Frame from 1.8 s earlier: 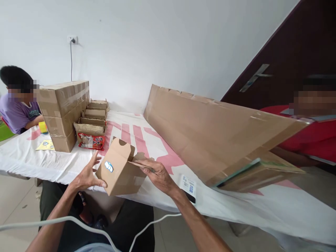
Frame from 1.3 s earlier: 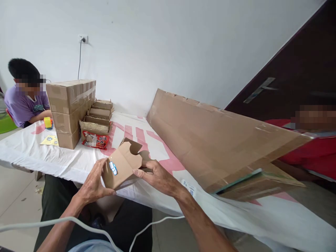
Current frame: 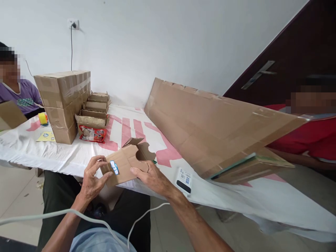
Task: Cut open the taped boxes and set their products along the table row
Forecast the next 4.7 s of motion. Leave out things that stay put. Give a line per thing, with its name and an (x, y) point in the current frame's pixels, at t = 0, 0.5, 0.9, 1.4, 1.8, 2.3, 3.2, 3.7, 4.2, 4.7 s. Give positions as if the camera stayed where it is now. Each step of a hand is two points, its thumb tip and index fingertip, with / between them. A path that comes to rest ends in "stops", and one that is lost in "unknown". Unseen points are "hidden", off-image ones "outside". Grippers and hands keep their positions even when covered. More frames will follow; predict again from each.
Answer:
small open cardboard box: (126, 162) (126, 161) (127, 161) (127, 160) (127, 160) (127, 160) (123, 157) (137, 143) (128, 148) (128, 148)
cluster of blue-edged white stickers: (114, 167) (113, 166) (113, 166) (112, 165) (111, 164) (112, 165) (112, 162) (108, 163) (111, 164) (112, 171)
single blue-edged white sticker: hidden hidden hidden hidden hidden hidden hidden (119, 151) (112, 160) (112, 160)
left hand: (111, 171)/(109, 166) (116, 174)/(109, 167) (113, 172)/(110, 169) (111, 171)/(114, 171) (111, 170)/(114, 173) (108, 170)/(111, 173) (104, 169)/(107, 172) (102, 168)/(105, 172) (106, 172)/(109, 175) (112, 177)/(112, 177)
right hand: (130, 168)/(125, 165) (129, 167)/(124, 165) (129, 167)/(125, 164) (128, 167)/(121, 165) (128, 166)/(123, 168) (128, 167)/(123, 166) (131, 159)/(128, 165) (129, 154)/(129, 157) (117, 161)/(116, 166) (112, 172)/(110, 179)

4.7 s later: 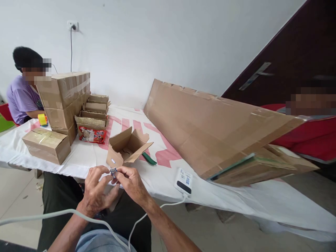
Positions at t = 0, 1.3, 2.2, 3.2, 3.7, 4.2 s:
cluster of blue-edged white stickers: (113, 172) (111, 174) (109, 174) (104, 170) (100, 171) (100, 169)
left hand: (113, 178)/(113, 178) (111, 179)/(112, 174) (105, 176)/(109, 179) (63, 142)/(63, 145) (45, 118)/(44, 122) (48, 116)/(47, 120)
right hand: (112, 172)/(111, 180) (111, 175)/(110, 182) (109, 175)/(110, 183) (102, 169)/(105, 179) (99, 168)/(101, 179) (98, 166)/(100, 177)

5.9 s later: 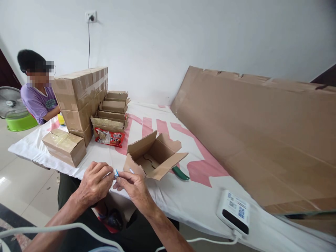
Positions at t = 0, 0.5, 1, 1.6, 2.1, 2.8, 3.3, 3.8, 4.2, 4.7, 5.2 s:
cluster of blue-edged white stickers: (116, 174) (116, 176) (116, 176) (115, 177) (115, 181) (113, 181) (113, 182) (112, 174) (113, 163) (113, 165) (111, 165)
left hand: (111, 176)/(117, 178) (112, 176)/(115, 179) (113, 176)/(114, 181) (112, 177)/(114, 181) (82, 150)/(84, 153) (63, 125)/(64, 128) (63, 125)/(64, 126) (65, 127)/(62, 124) (113, 172)/(112, 168) (110, 171)/(113, 173) (112, 171)/(110, 174)
right hand: (113, 176)/(109, 178) (115, 177)/(112, 183) (116, 178)/(114, 185) (115, 179)/(115, 186) (114, 181)/(115, 189) (108, 181)/(112, 189) (109, 180)/(111, 189) (114, 176)/(108, 180) (120, 171)/(110, 165) (117, 175)/(108, 168) (116, 174)/(108, 169)

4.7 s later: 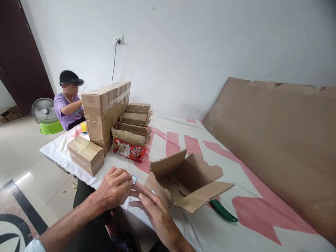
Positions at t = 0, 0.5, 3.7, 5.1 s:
small open cardboard box: (185, 183) (185, 183) (186, 178) (195, 196)
single blue-edged white sticker: (154, 191) (154, 191) (154, 191) (159, 195)
left hand: (131, 185)/(134, 189) (133, 186)/(130, 189) (87, 132)/(85, 134) (161, 202)/(161, 192)
right hand: (139, 193)/(128, 182) (138, 191)/(128, 183) (176, 190)/(183, 204) (189, 211)/(204, 222)

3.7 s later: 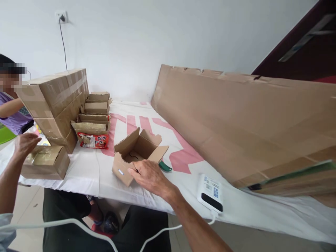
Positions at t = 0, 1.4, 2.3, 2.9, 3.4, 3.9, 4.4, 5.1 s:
small open cardboard box: (138, 155) (144, 171) (140, 182) (139, 181) (138, 180) (135, 181) (134, 181) (118, 155)
single blue-edged white sticker: (121, 172) (124, 180) (126, 185) (126, 183) (125, 183) (124, 184) (122, 183) (111, 186)
left hand: (41, 137)/(39, 140) (123, 182)/(121, 175) (123, 186)/(122, 178) (124, 188)/(125, 184) (122, 187)/(123, 186) (118, 184)/(121, 184) (114, 182)/(118, 185) (103, 186)/(106, 190)
right hand: (132, 169)/(137, 178) (137, 184)/(149, 186) (146, 183)/(147, 184) (144, 181)/(149, 184) (142, 181)/(145, 184) (140, 181)/(144, 184) (137, 181)/(144, 185) (122, 153)/(121, 157)

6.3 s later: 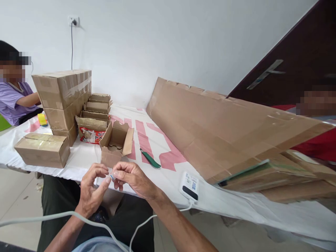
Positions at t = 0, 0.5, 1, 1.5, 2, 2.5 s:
single blue-edged white sticker: (112, 176) (110, 174) (112, 177) (112, 178) (111, 178) (102, 173)
left hand: (110, 177)/(109, 176) (111, 177)/(110, 183) (113, 178)/(109, 184) (114, 181)/(111, 183) (111, 182)/(111, 184) (108, 172)/(103, 179)
right hand: (111, 173)/(114, 178) (109, 173)/(112, 180) (110, 177)/(113, 182) (111, 175)/(114, 180) (109, 175)/(113, 180) (101, 171)/(104, 177)

